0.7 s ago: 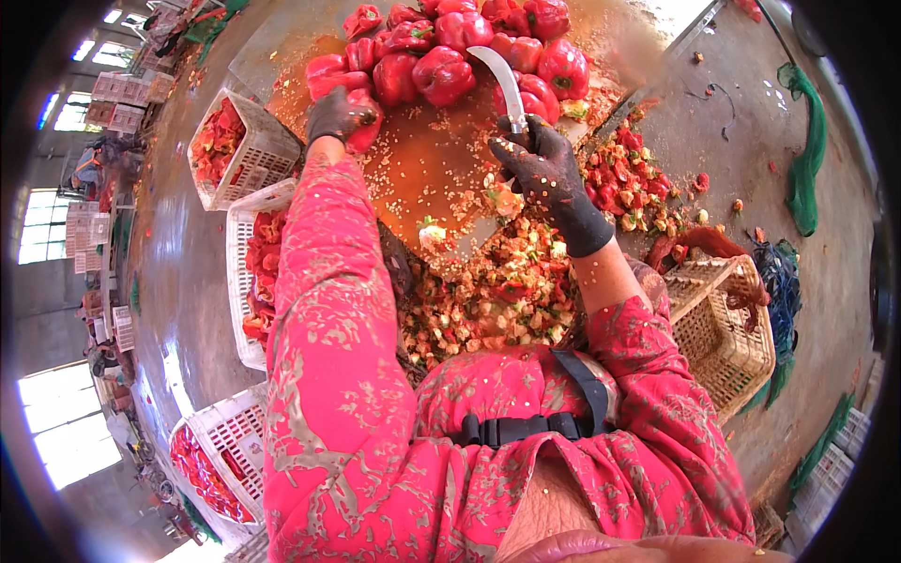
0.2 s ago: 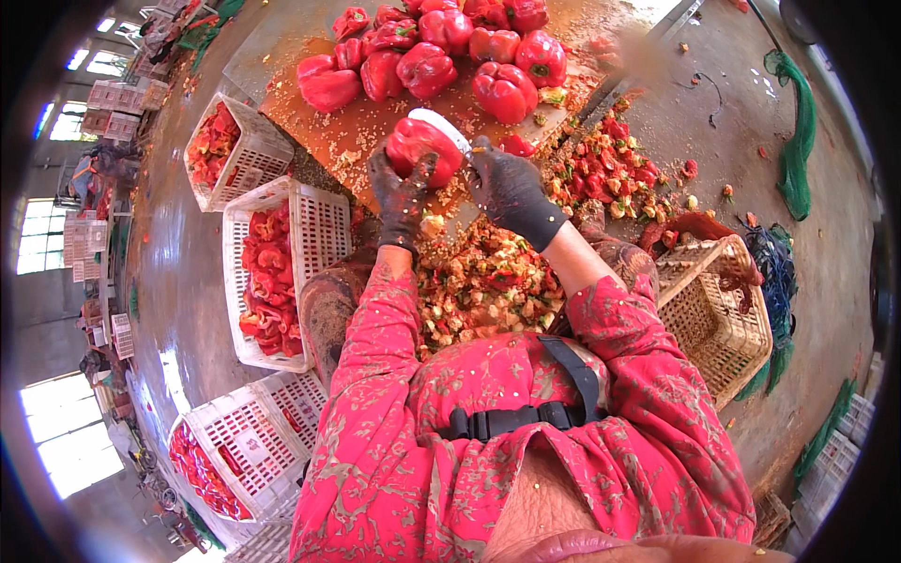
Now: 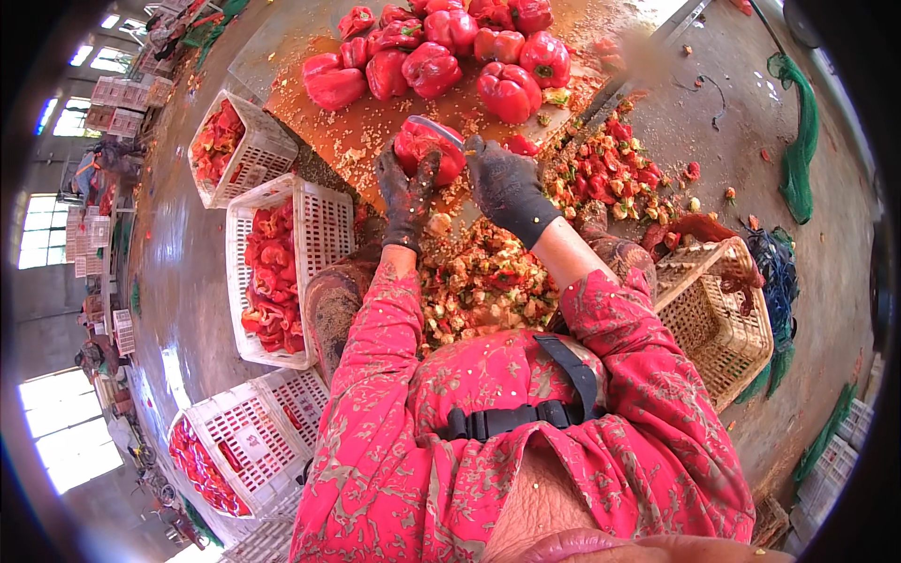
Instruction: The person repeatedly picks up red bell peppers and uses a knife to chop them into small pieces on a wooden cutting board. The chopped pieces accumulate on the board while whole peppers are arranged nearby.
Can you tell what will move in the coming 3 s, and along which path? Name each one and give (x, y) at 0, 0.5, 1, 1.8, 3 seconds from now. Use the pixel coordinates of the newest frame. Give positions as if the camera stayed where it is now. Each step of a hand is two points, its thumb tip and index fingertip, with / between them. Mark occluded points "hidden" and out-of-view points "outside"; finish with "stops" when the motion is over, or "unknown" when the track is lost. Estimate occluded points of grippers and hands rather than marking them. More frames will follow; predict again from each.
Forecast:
curved knife: (453, 139) (458, 135) (500, 113) (490, 96) (436, 187)
red bell pepper: (428, 151) (452, 140) (463, 136) (431, 147) (416, 210)
left hand: (438, 158)/(401, 141) (460, 178)/(426, 144) (473, 162)/(454, 116) (409, 156)/(417, 136) (384, 208)/(398, 178)
right hand: (475, 167)/(478, 154) (483, 157)/(486, 146) (491, 146)/(501, 139) (471, 132)/(466, 122) (472, 177)/(467, 164)

